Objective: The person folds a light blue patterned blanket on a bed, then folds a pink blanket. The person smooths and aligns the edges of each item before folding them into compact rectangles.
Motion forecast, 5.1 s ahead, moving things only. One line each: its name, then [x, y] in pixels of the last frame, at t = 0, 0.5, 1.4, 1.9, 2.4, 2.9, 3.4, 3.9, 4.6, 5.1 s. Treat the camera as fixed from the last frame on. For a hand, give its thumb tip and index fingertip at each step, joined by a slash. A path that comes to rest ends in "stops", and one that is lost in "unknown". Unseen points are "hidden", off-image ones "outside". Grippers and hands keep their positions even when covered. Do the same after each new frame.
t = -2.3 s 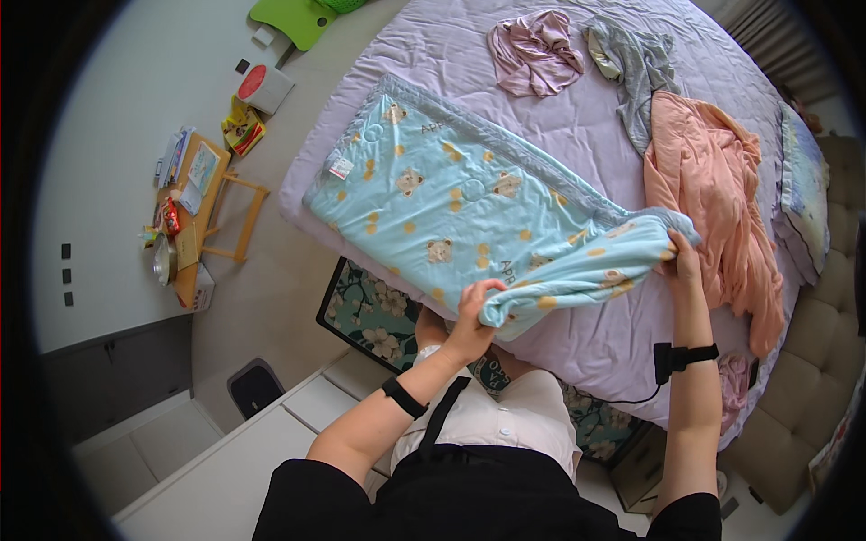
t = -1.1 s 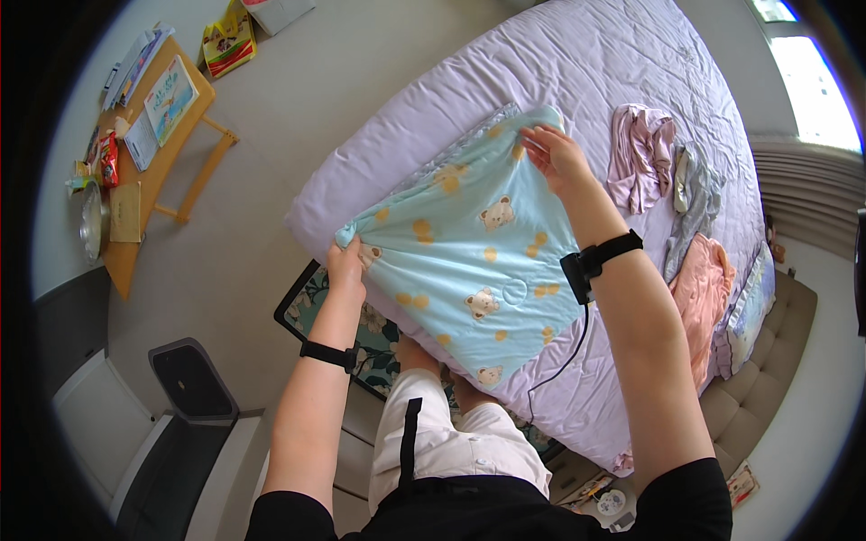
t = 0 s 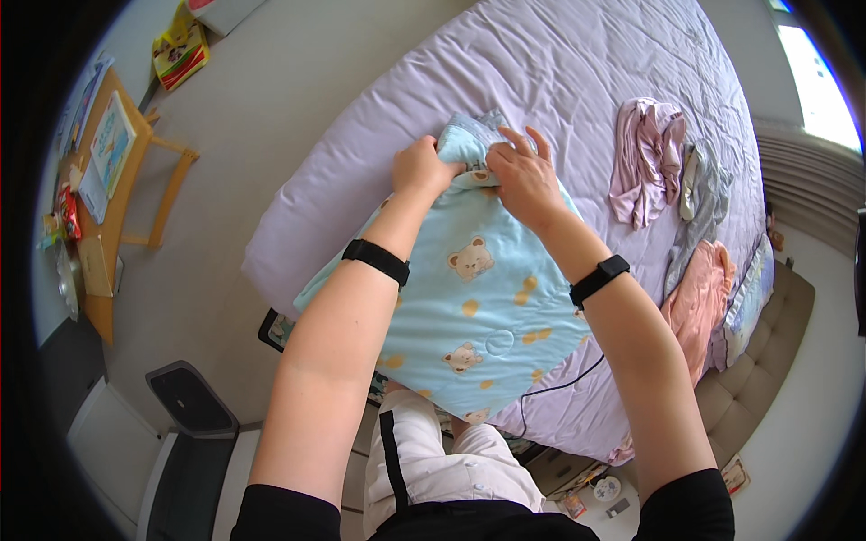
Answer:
left hand: [456, 169]/[434, 146] [502, 159]/[506, 144] [424, 301]/[410, 261] [368, 282]/[337, 251] [451, 359]/[455, 323] [457, 425]/[475, 403] [496, 432]/[515, 406] [501, 448]/[519, 422] [547, 471]/[559, 451] [548, 484]/[555, 466]
right hand: [505, 175]/[492, 165] [517, 167]/[507, 163] [447, 253]/[428, 212] [471, 173]/[481, 134] [498, 349]/[497, 315] [540, 356]/[551, 326] [527, 436]/[530, 412] [547, 488]/[560, 473] [569, 491]/[580, 479] [577, 483]/[590, 469]

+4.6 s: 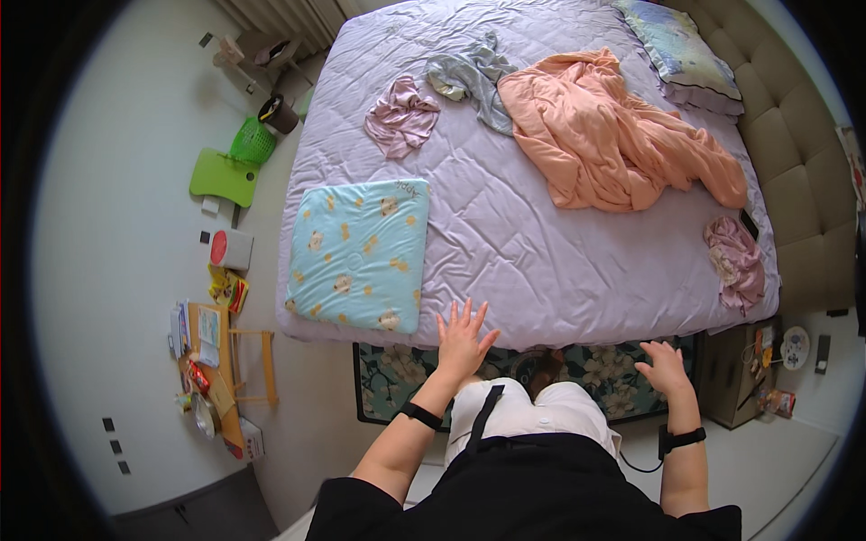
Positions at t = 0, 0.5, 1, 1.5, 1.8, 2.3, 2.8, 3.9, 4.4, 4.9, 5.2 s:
peach pink blanket: [602, 135] [602, 135] [602, 135] [602, 135] [602, 135] [602, 135] [614, 141] [641, 162] [625, 187] [639, 192] [646, 200]
right hand: [637, 366]/[644, 343] [628, 346]/[630, 317] [646, 322]/[654, 288] unknown

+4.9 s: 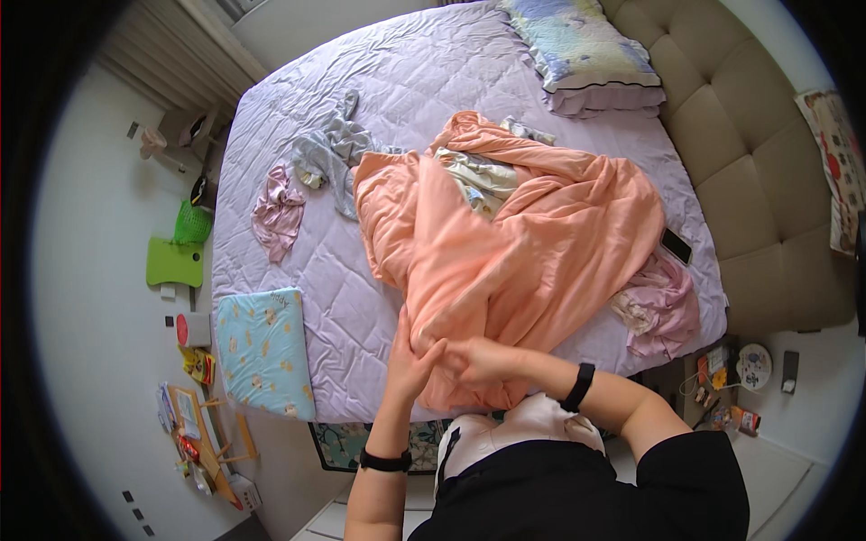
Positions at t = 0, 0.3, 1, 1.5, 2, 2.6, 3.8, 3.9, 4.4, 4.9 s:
peach pink blanket: [494, 264] [506, 269] [477, 294] [464, 294] [450, 311] [400, 334] [443, 309] [460, 301] [499, 310] [470, 314]
left hand: [444, 348]/[407, 309] [440, 388]/[445, 343] [392, 444]/[404, 402] [400, 428]/[383, 384] [282, 386]/[273, 371] [170, 427]/[167, 412] [324, 440]/[322, 414] [300, 433]/[298, 412] [416, 472]/[408, 443] [307, 435]/[293, 405]
right hand: [457, 375]/[439, 353] [465, 414]/[457, 408] [454, 373]/[449, 364] [410, 399]/[404, 350] [471, 399]/[464, 372] [453, 393]/[440, 394] [484, 354]/[484, 348] [490, 362]/[493, 359] [388, 470]/[398, 464] [479, 394]/[472, 382]

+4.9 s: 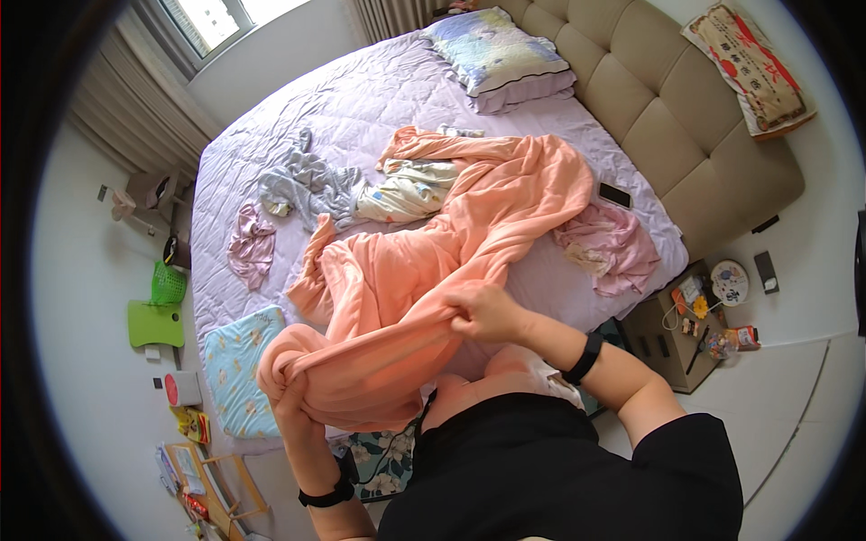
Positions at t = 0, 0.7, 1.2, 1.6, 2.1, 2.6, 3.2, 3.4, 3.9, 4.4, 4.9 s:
peach pink blanket: [433, 277] [402, 285] [395, 265] [407, 271] [401, 269] [384, 260] [377, 267] [382, 269] [359, 299] [341, 345] [337, 380]
left hand: [298, 376]/[283, 351] [202, 418]/[203, 398] [376, 338]/[369, 307] [350, 348]/[342, 323] [349, 350]/[347, 337] [399, 349]/[399, 334] [385, 349]/[383, 313] [380, 345]/[372, 323] [269, 460]/[270, 457] outside [265, 539]/[259, 534]
right hand: [450, 315]/[442, 308] [547, 225]/[535, 215] [404, 325]/[392, 319] [454, 297]/[448, 286] [468, 264]/[468, 264] [390, 343]/[362, 323] [395, 330]/[384, 310] [388, 343]/[378, 323] [399, 366]/[392, 361] [344, 386]/[329, 387] [335, 304]/[322, 304]

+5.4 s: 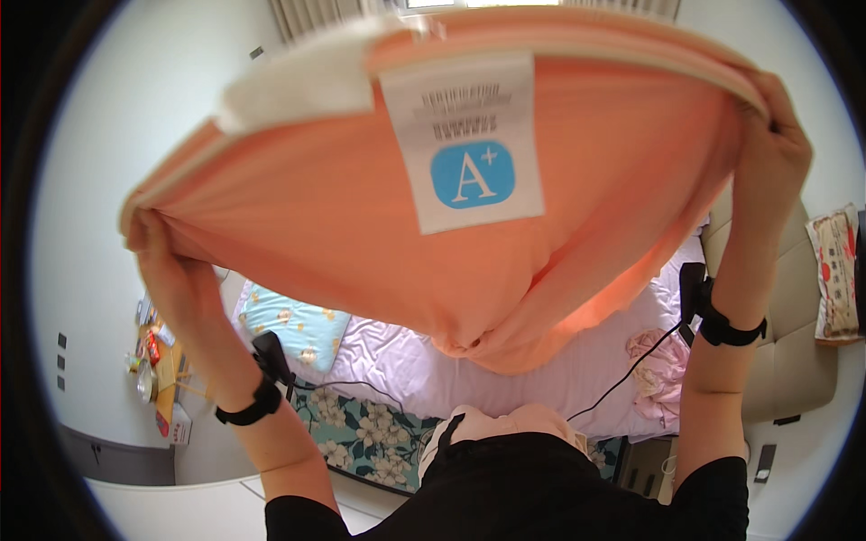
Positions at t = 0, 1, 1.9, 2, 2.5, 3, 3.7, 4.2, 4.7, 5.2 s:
peach pink blanket: [474, 223] [523, 314] [512, 329] [510, 329] [493, 341] [481, 343] [514, 327] [512, 317] [536, 309] [496, 332]
left hand: [140, 213]/[152, 188] [300, 317]/[303, 306] [426, 414]/[432, 398] [411, 426]/[416, 409] [384, 472]/[388, 457] [354, 442]/[354, 427] [365, 376]/[362, 368] [380, 370]/[370, 348] [464, 387]/[457, 380] [368, 437]/[370, 425]
right hand: [732, 87]/[727, 74] [551, 319]/[550, 313] [523, 371]/[515, 363] [526, 370]/[520, 363] [468, 390]/[461, 385] [512, 328]/[503, 322] [576, 326]/[571, 323] [544, 327]/[538, 317] [477, 375]/[481, 367] [521, 388]/[516, 386]

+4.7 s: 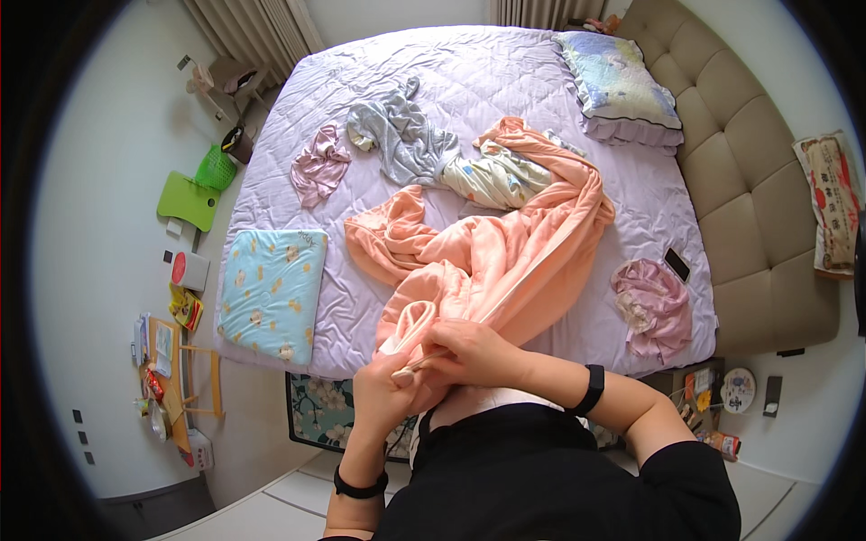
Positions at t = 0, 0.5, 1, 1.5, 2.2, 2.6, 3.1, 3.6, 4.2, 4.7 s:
peach pink blanket: [487, 270] [450, 301] [429, 313] [427, 306] [407, 316] [383, 200] [476, 276] [487, 261] [477, 279] [457, 297]
left hand: [421, 371]/[414, 364] [337, 439]/[336, 427] [331, 469]/[329, 465] [361, 490]/[355, 484] [275, 352]/[276, 346] [122, 160]/[119, 146] [323, 287]/[323, 288] [438, 330]/[435, 285] [401, 409]/[404, 397] [377, 439]/[377, 426]
right hand: [432, 357]/[434, 348] [492, 355]/[488, 352] [429, 388]/[430, 385] [399, 361]/[393, 361] [523, 217]/[508, 202] [768, 161]/[781, 137] [563, 263]/[559, 253] [452, 318]/[450, 313] [475, 352]/[473, 345] [499, 337]/[497, 331]

